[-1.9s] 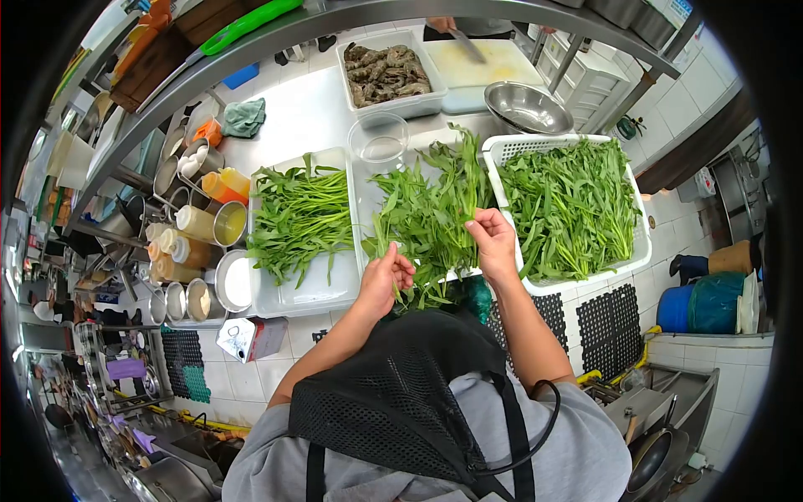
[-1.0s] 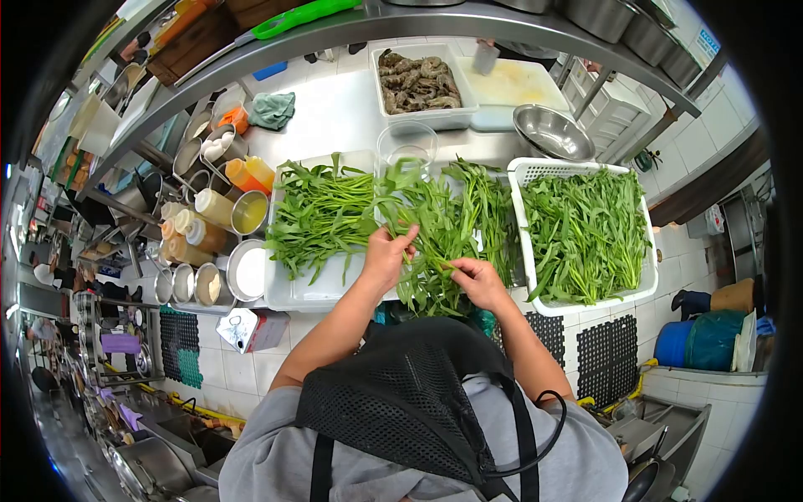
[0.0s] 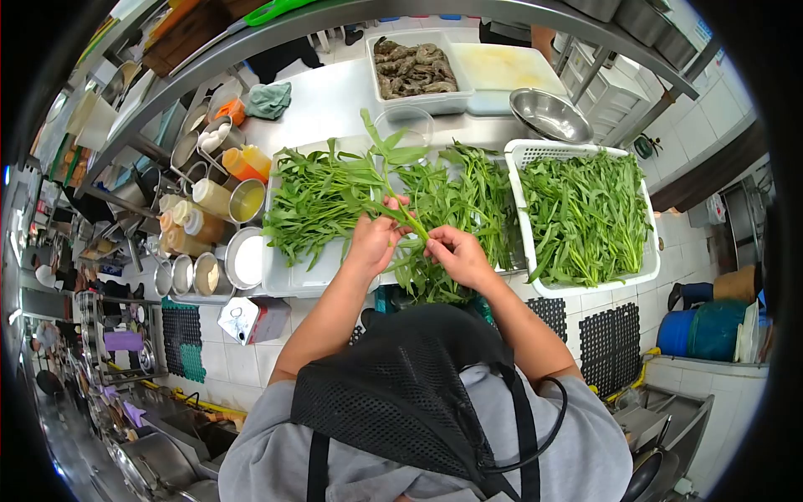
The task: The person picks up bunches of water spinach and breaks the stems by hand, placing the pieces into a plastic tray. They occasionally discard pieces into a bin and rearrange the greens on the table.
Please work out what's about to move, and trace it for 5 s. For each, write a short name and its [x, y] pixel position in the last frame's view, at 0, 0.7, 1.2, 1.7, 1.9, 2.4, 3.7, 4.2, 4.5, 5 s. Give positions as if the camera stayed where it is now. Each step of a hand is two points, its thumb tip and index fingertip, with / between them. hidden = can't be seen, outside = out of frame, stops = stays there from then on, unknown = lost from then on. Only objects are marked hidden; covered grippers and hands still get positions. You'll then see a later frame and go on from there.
bunch of water spinach: [374, 186] [360, 200] [356, 206] [352, 207] [413, 220] [375, 193] [401, 196] [394, 187] [393, 189] [352, 182]
water spinach stalk: hidden hidden hidden hidden hidden hidden [469, 181] [425, 199] [426, 210] [432, 210]
left hand: [393, 197]/[398, 197] [406, 218]/[412, 215] [407, 221]/[411, 220] [400, 232]/[403, 227] [408, 248]/[396, 225] [391, 227]/[387, 224] [409, 210]/[417, 220] [419, 208]/[428, 207] [420, 209]/[424, 208] [383, 187]/[396, 196]
right hand: [430, 240]/[428, 240] [433, 231]/[428, 234] [435, 245]/[432, 240] [485, 237]/[477, 242] [472, 270]/[465, 268] [460, 288]/[464, 289] [472, 244]/[471, 200] [443, 273]/[435, 231] [444, 262]/[439, 247] [453, 248]/[454, 237]

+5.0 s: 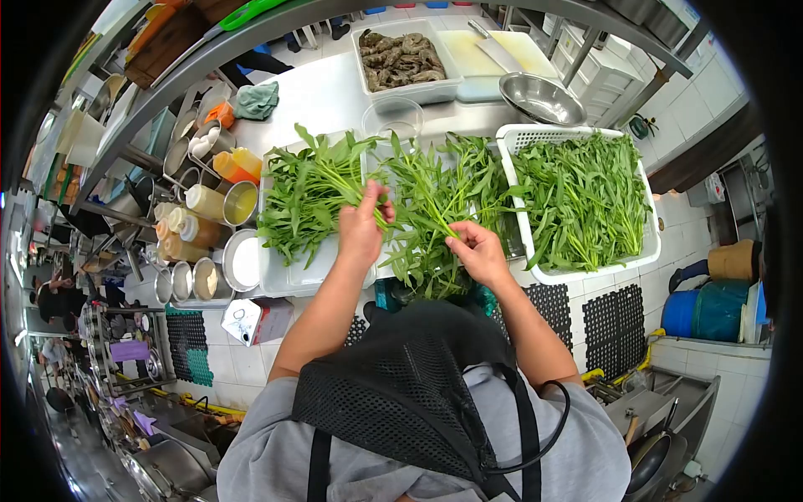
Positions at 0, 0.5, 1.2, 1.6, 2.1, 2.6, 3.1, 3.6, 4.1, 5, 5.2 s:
bunch of water spinach: [341, 178] [389, 177] [375, 187] [381, 192] [418, 201] [413, 205] [393, 192] [402, 193] [395, 212] [419, 193] [405, 200]
water spinach stalk: [424, 201] [408, 200] hidden hidden hidden hidden hidden hidden hidden hidden hidden
left hand: [372, 181]/[387, 189] [404, 193]/[415, 196] [395, 202]/[406, 203] [396, 206]/[402, 216] [442, 233]/[431, 235] [436, 226]/[437, 232] [409, 201]/[420, 213] [423, 216]/[421, 217] [405, 226]/[412, 228] [427, 224]/[431, 221] [411, 221]/[417, 220]
right hand: [448, 238]/[449, 227] [433, 241]/[429, 237] [450, 226]/[446, 231] [461, 281]/[457, 279] [468, 289]/[468, 290] [434, 244]/[431, 243] [445, 241]/[442, 229] [442, 245]/[443, 248] [471, 285]/[472, 280] [437, 213]/[441, 228] [450, 215]/[455, 214]

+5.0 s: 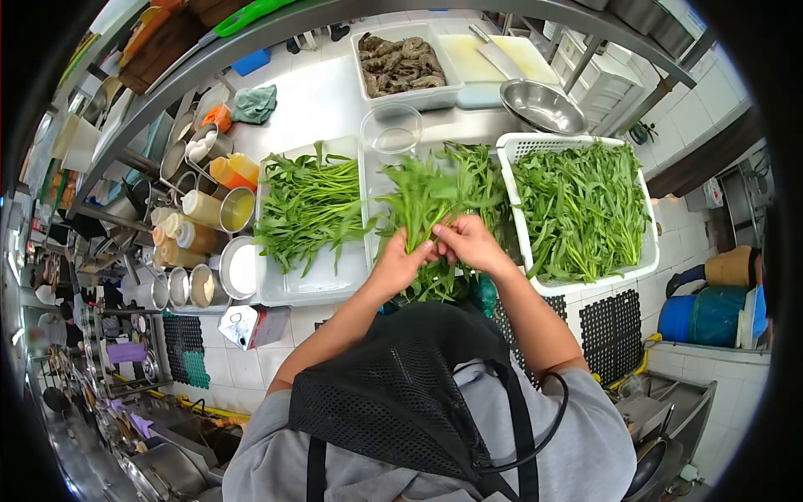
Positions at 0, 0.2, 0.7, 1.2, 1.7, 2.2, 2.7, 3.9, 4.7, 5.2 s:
bunch of water spinach: [418, 205] [404, 211] [384, 212] [388, 218] [382, 217] [356, 202] [364, 199] [365, 202] [360, 213] [380, 223]
water spinach stalk: hidden hidden hidden hidden [454, 176] [435, 169] [378, 201] hidden hidden hidden
left hand: [426, 236]/[430, 232] [410, 233]/[415, 231] [401, 227]/[405, 232] [405, 234]/[405, 246] [395, 230]/[401, 242] [380, 214]/[391, 222] [391, 210]/[391, 209] [394, 214]/[398, 211] [386, 230]/[385, 230] [400, 236]/[402, 236]
right hand: [435, 224]/[440, 240] [449, 226]/[453, 225] [452, 231]/[455, 230] [442, 228]/[446, 225] [453, 204]/[464, 202] [452, 201]/[454, 194] [414, 246]/[415, 229] [419, 233]/[418, 236] [467, 293]/[462, 289] [459, 240]/[464, 238]

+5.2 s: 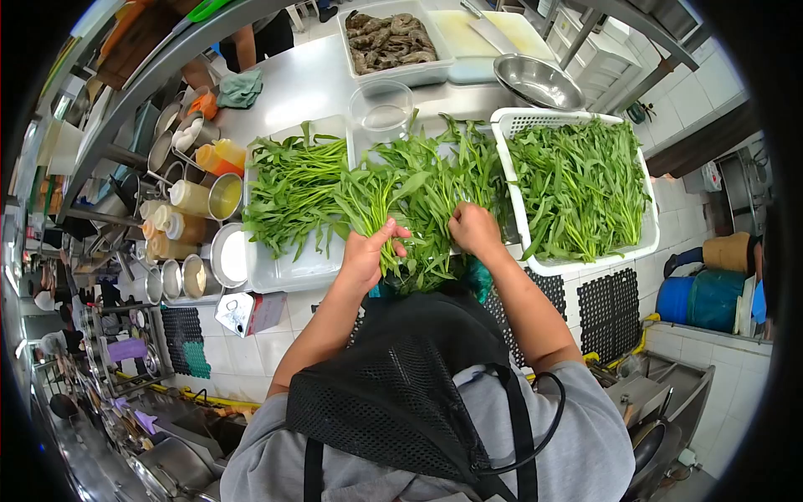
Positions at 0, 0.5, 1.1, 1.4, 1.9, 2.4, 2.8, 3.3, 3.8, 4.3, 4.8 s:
bunch of water spinach: [370, 203] [378, 209] [375, 211] [375, 210] [393, 216] [353, 203] [352, 201] [346, 191] [354, 191] [354, 195] [357, 204]
left hand: [391, 215]/[394, 215] [409, 225]/[411, 229] [405, 224]/[407, 231] [406, 223]/[407, 229] [416, 236]/[419, 238] [374, 215]/[380, 227] [371, 213]/[377, 228] [373, 198]/[383, 200] [391, 205]/[390, 201] [389, 205]/[386, 201] [393, 217]/[393, 218]
right hand: [454, 218]/[458, 216] [431, 218]/[437, 209] [465, 206]/[463, 203] [462, 203]/[457, 201] [423, 230]/[422, 231] [462, 211]/[468, 206] [456, 194]/[462, 193] [430, 230]/[432, 222] [418, 239]/[417, 230] [414, 234]/[412, 237] [443, 232]/[442, 239]

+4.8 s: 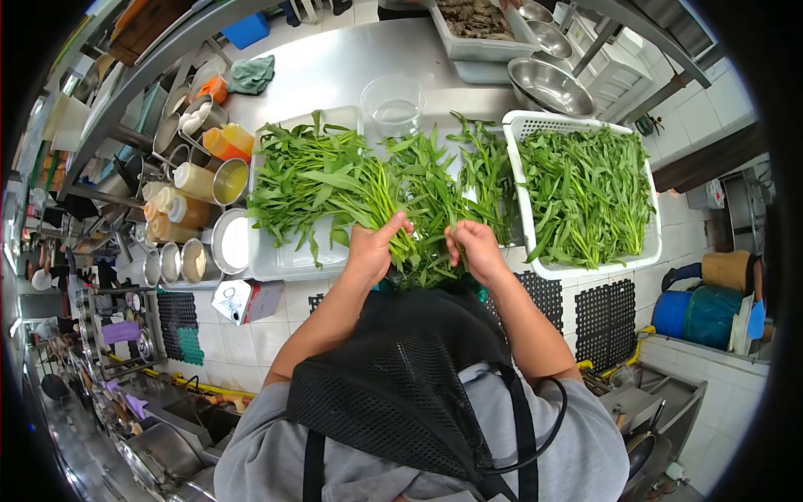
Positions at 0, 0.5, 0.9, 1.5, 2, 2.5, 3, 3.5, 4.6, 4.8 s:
water spinach stalk: hidden hidden [477, 173] [450, 173] [399, 198] hidden hidden hidden hidden hidden
left hand: [401, 211]/[402, 212] [392, 210]/[393, 215] [384, 207]/[388, 213] [394, 205]/[394, 208] [408, 213]/[404, 208] [403, 208]/[400, 201] [412, 215]/[407, 207] [404, 217]/[403, 209] [398, 219]/[405, 219] [396, 205]/[400, 211]
right hand: [450, 230]/[448, 236] [482, 221]/[492, 215] [479, 193]/[484, 189] [467, 209]/[467, 197] [426, 242]/[425, 226] [431, 237]/[426, 233] [432, 236]/[428, 237] [455, 239]/[453, 240] [469, 200]/[469, 205] [463, 196]/[461, 198]

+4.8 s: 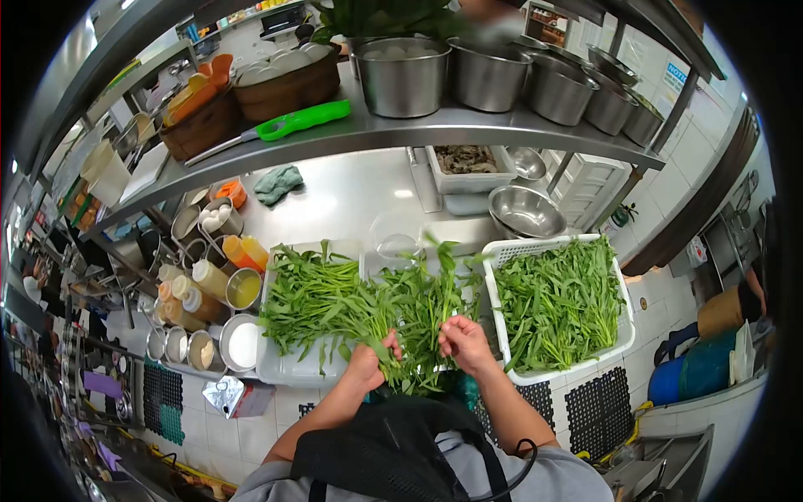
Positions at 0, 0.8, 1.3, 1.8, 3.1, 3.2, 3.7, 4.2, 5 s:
bunch of water spinach: [366, 321] [382, 320] [364, 318] [373, 318] [384, 312] [385, 311] [385, 312] [381, 312] [415, 329]
left hand: [390, 330]/[393, 335] [405, 341]/[404, 339] [386, 331]/[391, 331] [389, 329]/[394, 328] [408, 337]/[402, 328] unknown
right hand: [445, 323]/[444, 324] [406, 355]/[409, 359] [429, 330]/[439, 329] [439, 320]/[439, 324] [412, 357]/[409, 354] [413, 357]/[410, 355] [414, 352]/[415, 351] [424, 355]/[422, 359] [415, 375]/[419, 365]

